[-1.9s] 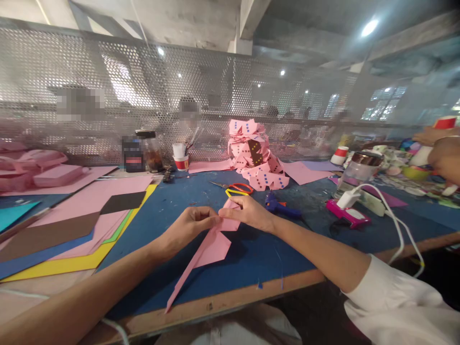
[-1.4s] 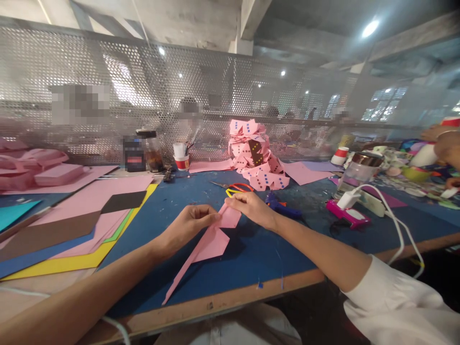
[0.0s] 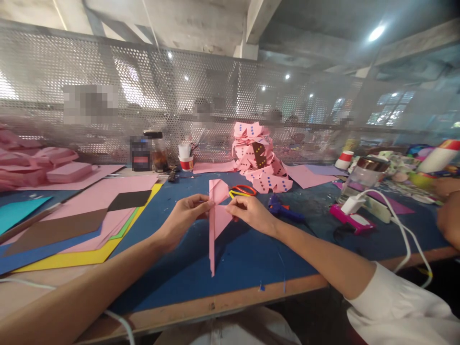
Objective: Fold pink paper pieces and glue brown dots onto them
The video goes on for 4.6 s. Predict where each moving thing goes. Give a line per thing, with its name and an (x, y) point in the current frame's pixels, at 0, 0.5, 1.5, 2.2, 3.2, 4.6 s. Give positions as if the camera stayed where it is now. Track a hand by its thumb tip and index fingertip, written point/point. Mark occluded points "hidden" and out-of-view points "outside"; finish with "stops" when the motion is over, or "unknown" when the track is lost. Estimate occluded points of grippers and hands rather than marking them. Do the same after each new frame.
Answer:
pink paper cutout with thin strips: (217, 207) (215, 202) (219, 200) (218, 197) (222, 193) (215, 193)
left hand: (216, 203)/(216, 206) (214, 199)/(211, 209) (221, 213)/(223, 198) (220, 218)/(221, 199) (223, 213)/(222, 207) (219, 208)/(219, 210)
right hand: (226, 208)/(230, 214) (233, 200)/(231, 196) (223, 224)/(220, 219) (221, 223)/(223, 219) (224, 216)/(227, 216) (218, 215)/(221, 223)

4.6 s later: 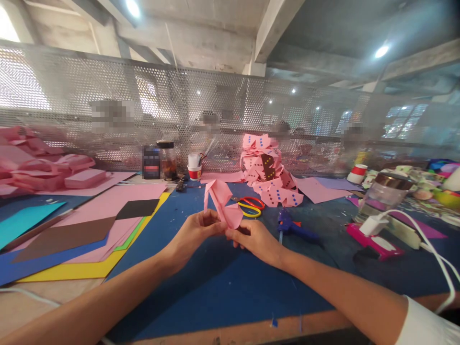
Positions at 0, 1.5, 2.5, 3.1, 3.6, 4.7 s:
left hand: (228, 223)/(227, 226) (231, 227)/(229, 229) (227, 222)/(226, 223) (229, 225)/(227, 228) (230, 229)/(229, 230) (233, 233)/(233, 229)

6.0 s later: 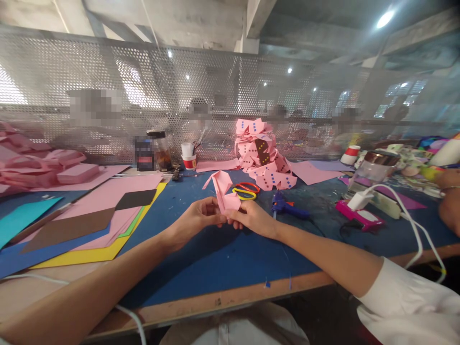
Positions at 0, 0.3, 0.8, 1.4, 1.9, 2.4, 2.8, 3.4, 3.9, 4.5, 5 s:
left hand: (230, 218)/(230, 212) (229, 218)/(230, 212) (228, 216)/(228, 215) (226, 208)/(225, 218) (226, 208)/(224, 218) (225, 206)/(223, 217) stops
right hand: (224, 212)/(230, 223) (225, 211)/(232, 222) (225, 213)/(230, 223) (222, 224)/(229, 231) (221, 224)/(226, 233) (222, 228)/(228, 237) (221, 229)/(226, 238) (223, 230)/(228, 237) stops

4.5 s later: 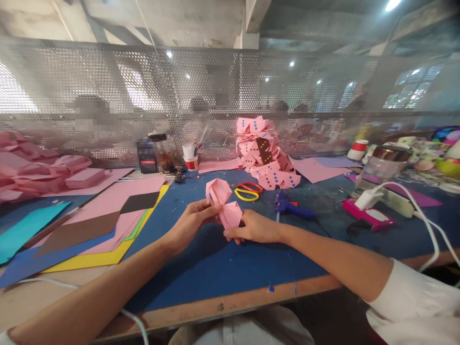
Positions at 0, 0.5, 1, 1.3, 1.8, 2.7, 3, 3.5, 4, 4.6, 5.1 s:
pink paper cutout with thin strips: (224, 204) (224, 205) (225, 205) (225, 205) (221, 200) (215, 196) (217, 197) (215, 197) (219, 193) (225, 199) (226, 200)
left hand: (223, 205)/(229, 215) (224, 206)/(223, 217) (223, 207)/(226, 217) (223, 207)/(225, 217) (219, 202)/(222, 212) (213, 196)/(218, 201) (217, 199)/(221, 204) (215, 200)/(219, 206) (210, 194)/(210, 189) (209, 195)/(206, 194) (212, 194)/(208, 196)
right hand: (223, 234)/(230, 240) (224, 235)/(231, 240) (224, 233)/(231, 242) (224, 234)/(232, 242) (224, 223)/(227, 235) (234, 203)/(239, 203) (226, 219)/(232, 210) (230, 212)/(234, 209) (236, 199)/(239, 201) (242, 189)/(246, 200) (246, 183)/(242, 195)

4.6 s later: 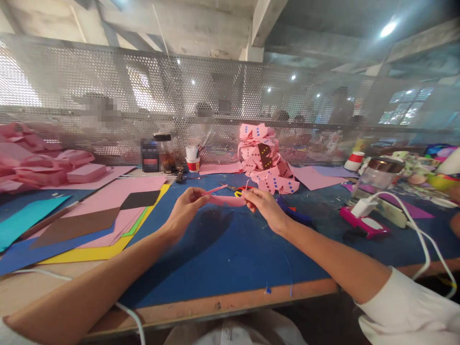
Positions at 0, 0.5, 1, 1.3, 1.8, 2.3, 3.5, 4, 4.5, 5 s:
pink paper cutout with thin strips: (226, 200) (227, 201) (226, 201) (224, 201) (226, 199) (227, 197) (223, 209) stops
left hand: (211, 195)/(208, 195) (214, 195)/(210, 197) (209, 192)/(210, 196) (209, 192)/(210, 194) (208, 193)/(206, 187) (223, 203)/(224, 198) (229, 213)/(229, 213) (230, 212)/(229, 216) (228, 212)/(229, 215) (227, 208)/(226, 213)
right hand: (243, 191)/(246, 202) (248, 186)/(242, 198) (247, 187)/(242, 198) (245, 189)/(242, 199) (241, 195)/(240, 196) (233, 204)/(233, 204) (231, 208)/(231, 209) (231, 209)/(233, 212) (231, 208)/(233, 212) (233, 211)/(229, 208)

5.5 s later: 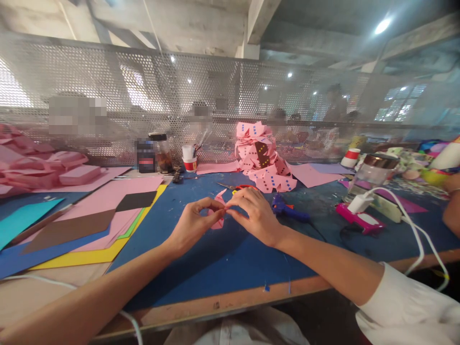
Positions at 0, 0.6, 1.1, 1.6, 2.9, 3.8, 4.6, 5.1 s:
right hand: (230, 211)/(227, 207) (230, 211)/(228, 208) (229, 212)/(229, 210) (229, 214)/(230, 212) (229, 212)/(229, 214) (228, 218)/(229, 220) stops

